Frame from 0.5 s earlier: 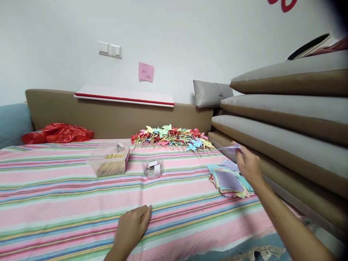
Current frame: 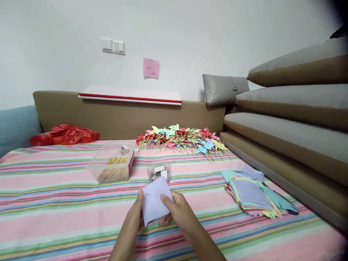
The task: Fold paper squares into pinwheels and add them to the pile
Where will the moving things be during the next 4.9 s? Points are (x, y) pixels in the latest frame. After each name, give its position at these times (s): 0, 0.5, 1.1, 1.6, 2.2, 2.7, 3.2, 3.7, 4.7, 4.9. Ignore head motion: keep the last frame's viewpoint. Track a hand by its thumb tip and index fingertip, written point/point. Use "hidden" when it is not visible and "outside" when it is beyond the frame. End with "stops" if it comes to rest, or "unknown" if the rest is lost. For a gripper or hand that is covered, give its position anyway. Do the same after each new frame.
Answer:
lavender paper square: (156, 200) (150, 220) (159, 216) (158, 215) (154, 208) (159, 205) (158, 204) (157, 206) stops
left hand: (145, 191)/(158, 201) (151, 214)/(153, 214) (155, 213)/(154, 213) (157, 212)/(158, 206) (154, 209)/(156, 200) (157, 213)/(161, 214) (157, 211)/(160, 203) (159, 212)/(163, 211) (160, 213)/(162, 218) (159, 214)/(160, 220)
right hand: (159, 192)/(157, 202) (160, 216)/(159, 218) (170, 209)/(170, 206) (173, 205)/(177, 187) (165, 226)/(160, 230) (166, 212)/(168, 216) (166, 210)/(170, 217) (164, 214)/(167, 220) (163, 215)/(167, 220) (161, 217)/(167, 221)

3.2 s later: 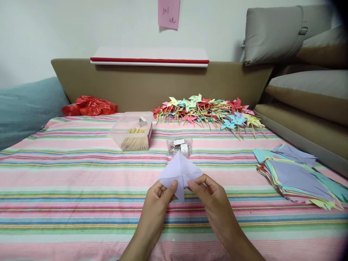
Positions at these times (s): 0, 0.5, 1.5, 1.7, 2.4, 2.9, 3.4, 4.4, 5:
lavender paper square: (181, 174) (179, 176) (179, 177) (179, 177) (186, 195) (190, 178) (186, 177) (175, 174) (180, 175)
left hand: (178, 180)/(181, 172) (181, 182)/(184, 181) (183, 183)/(184, 187) (182, 183)/(181, 188) (186, 198)/(174, 170) (188, 186)/(185, 176) (185, 183)/(184, 191) (175, 176)/(172, 185) (182, 180)/(178, 190)
right hand: (190, 181)/(193, 188) (187, 185)/(189, 189) (186, 185)/(189, 190) (184, 187)/(189, 190) (186, 197)/(181, 191) (192, 178)/(188, 174) (189, 179)/(183, 176) (186, 188)/(184, 189) (187, 183)/(189, 189)

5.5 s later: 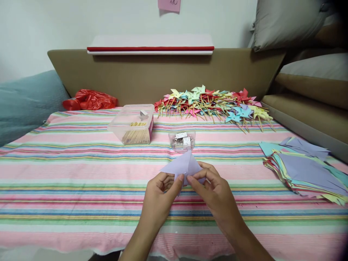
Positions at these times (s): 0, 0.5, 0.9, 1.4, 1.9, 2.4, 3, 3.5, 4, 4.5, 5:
lavender paper square: (184, 169) (184, 169) (185, 169) (190, 182) (191, 181) (192, 169) (178, 168) (175, 171) (180, 170) (181, 171) (183, 171)
left hand: (186, 175)/(182, 183) (185, 176)/(180, 185) (186, 175)/(181, 184) (188, 181)/(181, 191) (189, 182)/(185, 189) (189, 176)/(188, 177) (173, 166)/(177, 171) (171, 167)/(173, 177) (178, 171)/(177, 183) (180, 172)/(179, 187) (182, 173)/(183, 179)
right hand: (189, 177)/(192, 183) (189, 177)/(192, 182) (188, 178)/(191, 184) (198, 175)/(191, 179) (190, 181)/(187, 181) (192, 172)/(190, 168) (200, 167)/(196, 163) (190, 183)/(184, 185) (190, 178)/(190, 180) (188, 177)/(189, 182) (187, 176)/(189, 181)

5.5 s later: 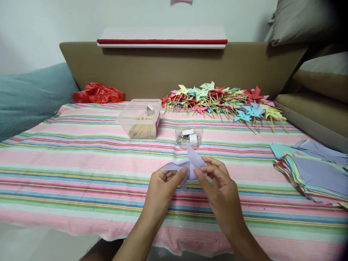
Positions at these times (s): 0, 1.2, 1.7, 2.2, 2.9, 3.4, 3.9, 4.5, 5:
lavender paper square: (189, 167) (191, 166) (189, 166) (185, 164) (196, 183) (197, 168) (187, 166) (180, 163) (187, 165)
left hand: (189, 168)/(189, 175) (193, 171)/(190, 176) (192, 169)/(186, 183) (183, 164)/(172, 182) (196, 182)/(192, 190) (197, 171)/(193, 172) (186, 165)/(185, 175) (178, 161)/(178, 171) (187, 167)/(185, 177)
right hand: (197, 171)/(197, 175) (195, 172)/(196, 176) (194, 172)/(195, 177) (210, 162)/(209, 163) (195, 182)/(190, 178) (199, 167)/(196, 165) (199, 167)/(195, 167) (191, 181)/(187, 182) (196, 172)/(195, 175)

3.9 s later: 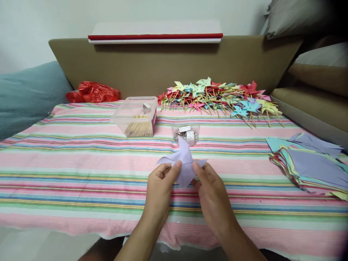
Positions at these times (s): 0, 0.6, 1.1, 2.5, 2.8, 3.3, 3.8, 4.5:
lavender paper square: (183, 162) (175, 161) (183, 162) (187, 164) (186, 164) (181, 161) (153, 141) (127, 135)
left hand: (182, 162)/(181, 172) (174, 159)/(174, 168) (182, 164)/(181, 174) (188, 167)/(185, 179) (186, 166)/(181, 179) (180, 163)/(180, 170) (156, 147)/(154, 154) (124, 134)/(130, 139)
right hand: (195, 163)/(191, 163) (187, 177)/(183, 179) (191, 168)/(192, 171) (192, 169)/(193, 172) (191, 169)/(191, 172) (187, 171)/(187, 173) (198, 163)/(197, 167) (179, 133)/(182, 132)

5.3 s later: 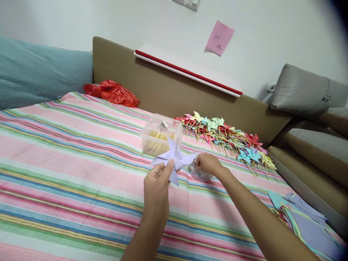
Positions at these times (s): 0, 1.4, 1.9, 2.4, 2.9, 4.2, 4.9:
lavender paper square: (174, 159) (224, 178) (226, 184) (237, 192) (240, 195) (247, 199) (251, 200)
left hand: (177, 159)/(176, 164) (228, 181)/(220, 185) (229, 186)/(223, 191) (242, 196)/(232, 201) (242, 200)/(235, 207) (246, 206)/(244, 204) (248, 208)/(248, 204)
right hand: (195, 165)/(197, 162) (242, 219)/(234, 204) (253, 209)/(245, 205) (250, 206)/(243, 204) (249, 207)/(242, 205) (255, 210)/(250, 211) (256, 208)/(253, 210)

